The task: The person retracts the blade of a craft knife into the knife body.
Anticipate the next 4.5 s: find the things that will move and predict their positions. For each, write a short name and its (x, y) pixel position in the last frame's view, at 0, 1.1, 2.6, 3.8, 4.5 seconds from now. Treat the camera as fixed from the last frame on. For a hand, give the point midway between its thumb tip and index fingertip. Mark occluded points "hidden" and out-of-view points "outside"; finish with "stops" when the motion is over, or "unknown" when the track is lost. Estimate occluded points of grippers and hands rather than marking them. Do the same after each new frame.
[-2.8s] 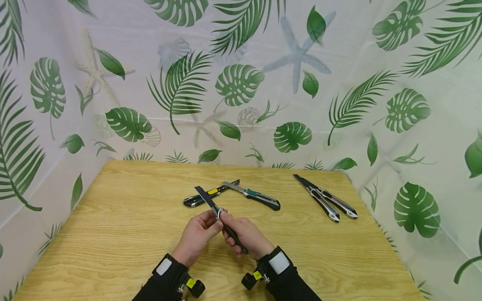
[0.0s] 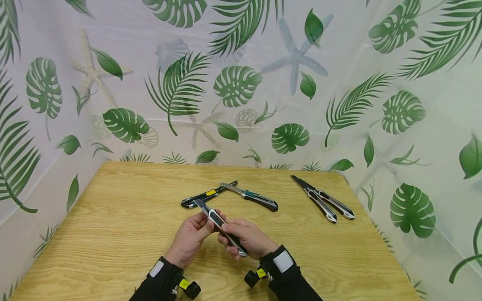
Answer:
silver and black craft knife: (224, 231) (219, 231) (205, 218) (144, 185) (150, 184)
left hand: (228, 209) (224, 207) (222, 207) (164, 187) (166, 190)

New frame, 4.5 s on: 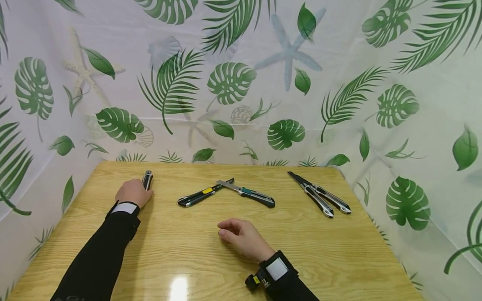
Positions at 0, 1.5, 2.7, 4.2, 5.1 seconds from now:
black craft knife with yellow slider: (200, 196) (200, 196) (196, 194) (219, 210) (222, 223)
left hand: (162, 189) (185, 181) (206, 199) (227, 202) (219, 193)
right hand: (228, 221) (228, 222) (228, 223) (231, 208) (234, 218)

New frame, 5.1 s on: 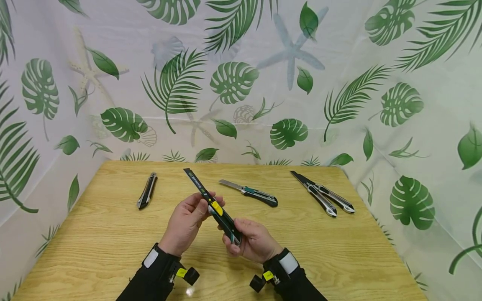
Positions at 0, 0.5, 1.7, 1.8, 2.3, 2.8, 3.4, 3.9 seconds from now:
black craft knife with yellow slider: (224, 222) (228, 230) (237, 237) (237, 237) (234, 240) (231, 240) (227, 239) (221, 237)
left hand: (222, 192) (228, 198) (239, 211) (238, 211) (234, 211) (228, 209) (225, 208) (222, 206)
right hand: (236, 217) (235, 216) (240, 225) (240, 225) (236, 227) (233, 229) (229, 230) (224, 230)

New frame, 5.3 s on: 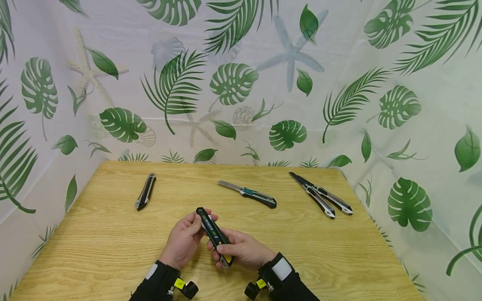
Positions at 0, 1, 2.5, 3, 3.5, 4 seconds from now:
black craft knife with yellow slider: (215, 237) (216, 218) (210, 216) (187, 194) (178, 185) (176, 188)
left hand: (217, 207) (222, 209) (223, 213) (200, 200) (193, 191) (191, 194)
right hand: (221, 232) (227, 216) (227, 226) stops

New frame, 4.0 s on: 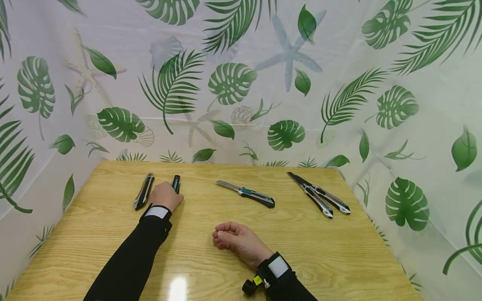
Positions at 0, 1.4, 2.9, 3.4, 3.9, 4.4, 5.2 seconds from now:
teal and black craft knife: (256, 196) (256, 196) (256, 196) (254, 196) (252, 196) (237, 200) (219, 225)
left hand: (190, 194) (199, 181) (220, 217) (220, 216) (220, 216) (222, 207) (216, 202)
right hand: (226, 225) (226, 224) (256, 190) (261, 194) (259, 197) (243, 196) (225, 220)

